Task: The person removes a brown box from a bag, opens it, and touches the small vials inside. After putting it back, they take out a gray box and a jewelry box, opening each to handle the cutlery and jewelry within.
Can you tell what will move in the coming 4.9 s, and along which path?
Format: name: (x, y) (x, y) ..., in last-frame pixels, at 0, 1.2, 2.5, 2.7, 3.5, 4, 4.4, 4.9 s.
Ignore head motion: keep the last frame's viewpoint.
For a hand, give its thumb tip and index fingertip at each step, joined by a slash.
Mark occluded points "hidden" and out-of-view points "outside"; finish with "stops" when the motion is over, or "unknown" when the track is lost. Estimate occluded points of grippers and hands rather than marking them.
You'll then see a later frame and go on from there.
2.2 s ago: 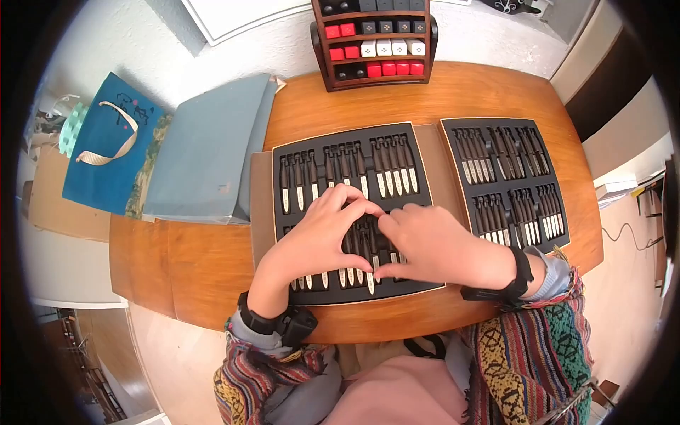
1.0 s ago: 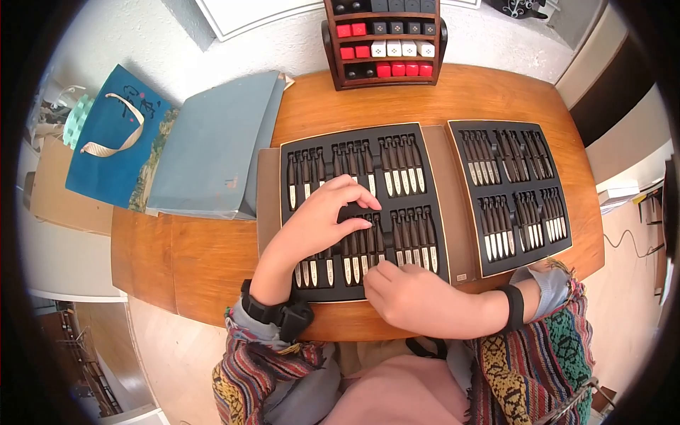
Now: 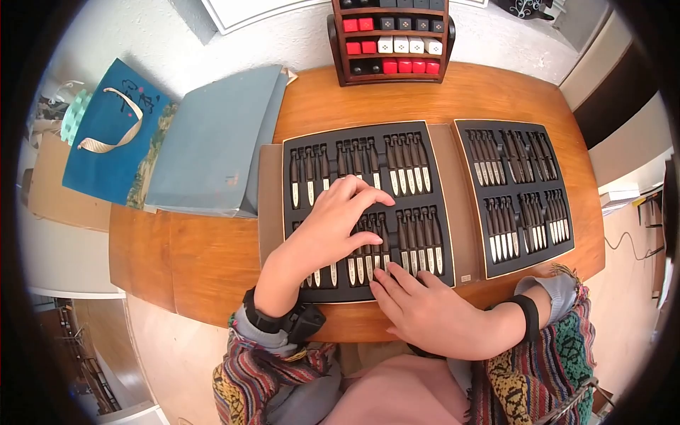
small knife with dark handle: hidden hidden (303, 218) (306, 202) (306, 238) (311, 242) (315, 257) (317, 259)
small knife with dark handle: hidden hidden (354, 240) (354, 234) (350, 223) (354, 215) stops
left hand: (377, 242)/(387, 203) (299, 178)/(296, 151) (293, 172)/(297, 159) (306, 183)/(307, 174) (324, 211)/(320, 220) (319, 205)/(323, 197) (323, 226)/(327, 211) (328, 246)/(328, 207)
right hand: (398, 318)/(381, 284) (517, 162)/(525, 134) (319, 219)/(323, 229) (326, 213)/(324, 218) (339, 181)/(329, 227) (345, 167)/(330, 211) stops

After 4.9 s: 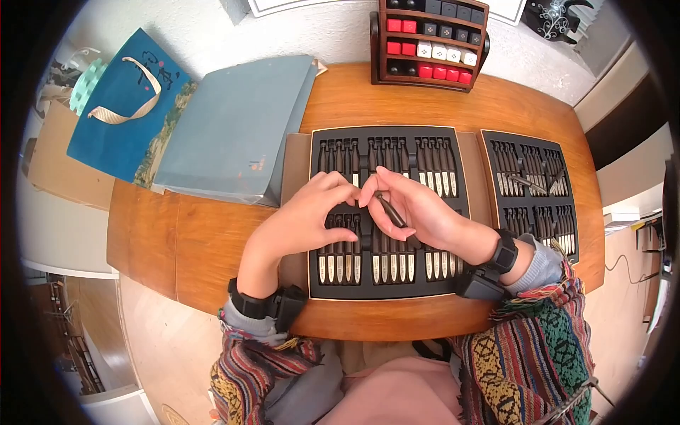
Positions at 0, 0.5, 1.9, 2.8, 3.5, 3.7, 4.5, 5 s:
open brown cutlery case with two black trays: (449, 203) (449, 203) (449, 203) (453, 204) (459, 222) (458, 224) stops
small knife with dark handle: (348, 254) (348, 255) (363, 295) stops
small knife with dark handle: (389, 211) (388, 211) (389, 218) (396, 225) (346, 233) (347, 248) (340, 255) (345, 246)
left hand: (354, 242)/(357, 203) (358, 249)/(355, 203) (343, 177)/(333, 136) (339, 171)/(329, 131) (330, 171)/(326, 162) stops
right hand: (385, 164)/(363, 205) (383, 164)/(363, 204) (372, 187)/(361, 214) (368, 201)/(357, 220) (350, 231)/(342, 230) (337, 233)/(330, 230) (337, 231)/(352, 230) (341, 214)/(360, 215)

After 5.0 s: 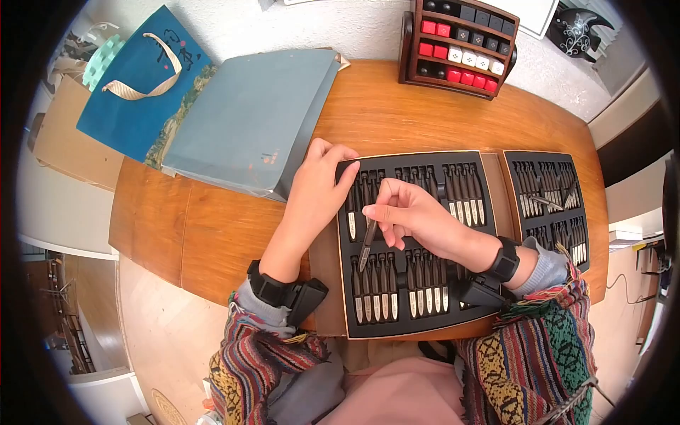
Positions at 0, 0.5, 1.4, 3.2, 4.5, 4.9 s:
small knife with dark handle: (368, 241) (371, 238) (373, 247) (360, 253) (368, 267) (364, 264)
right hand: (367, 209)/(385, 212) (370, 203)/(385, 208) (364, 214)/(384, 216) (364, 225)/(366, 226) (378, 245)/(372, 229) (368, 229)/(362, 217)

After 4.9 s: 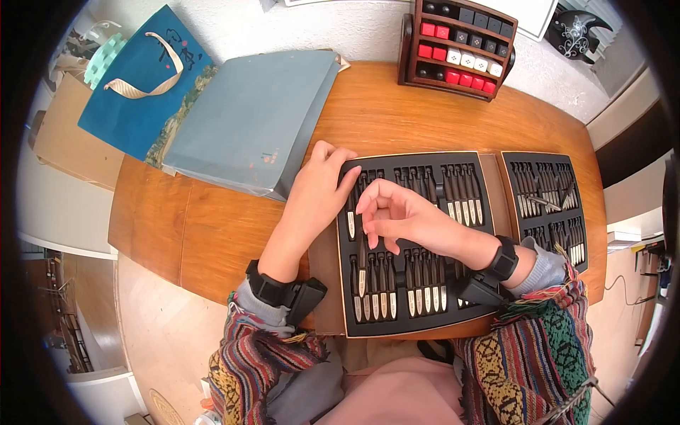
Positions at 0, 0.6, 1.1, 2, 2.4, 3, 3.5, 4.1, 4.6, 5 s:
small knife with dark handle: (362, 262) (366, 264) (360, 236) (356, 241) (363, 235) (366, 243) (379, 242) (369, 229) (356, 234) (357, 235)
right hand: (367, 228)/(361, 216) (376, 253)/(369, 248) (391, 259)/(369, 229) (392, 282)/(361, 248) (391, 276)/(371, 244) (401, 267)/(366, 246) (406, 278)/(374, 255) (411, 277)/(376, 255) (409, 278)/(372, 255) (407, 280)/(373, 264)

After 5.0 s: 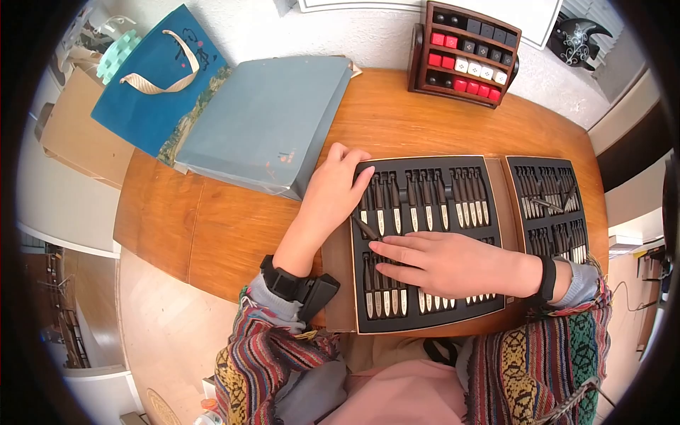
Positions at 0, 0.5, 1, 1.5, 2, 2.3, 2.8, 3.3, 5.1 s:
small knife with dark handle: (372, 235) (379, 236) (376, 235) (374, 230) (386, 224) (393, 221) (404, 215) (397, 218) (391, 207)
right hand: (420, 279)/(388, 264) (425, 269)/(394, 249) (421, 290)/(382, 266) (408, 276)/(374, 254) (401, 242)/(395, 234) (415, 249)/(395, 232) (429, 284)/(405, 236) (421, 281)/(399, 238) (416, 262)/(394, 233)

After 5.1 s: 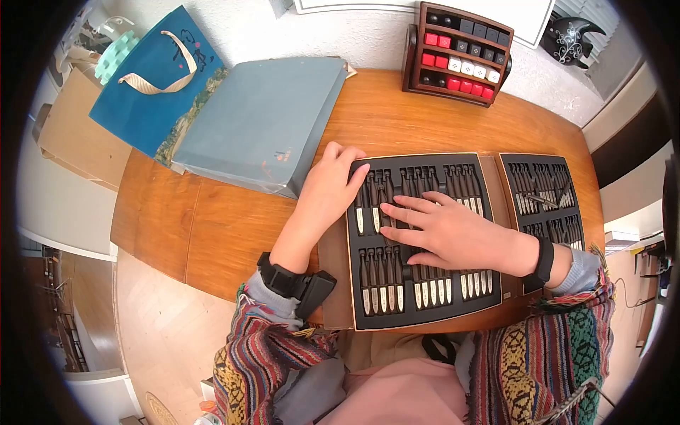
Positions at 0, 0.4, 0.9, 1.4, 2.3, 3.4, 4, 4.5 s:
small knife with dark handle: (386, 204) (386, 202) (385, 203) (386, 204) (384, 203) (402, 236) (402, 240) (397, 209)
right hand: (411, 259)/(390, 230) (408, 256)/(392, 231) (405, 261)/(396, 232) (404, 259)/(397, 229) (399, 238)/(396, 226) (428, 275)/(425, 264) (426, 270)/(427, 260) (415, 232)/(414, 224)

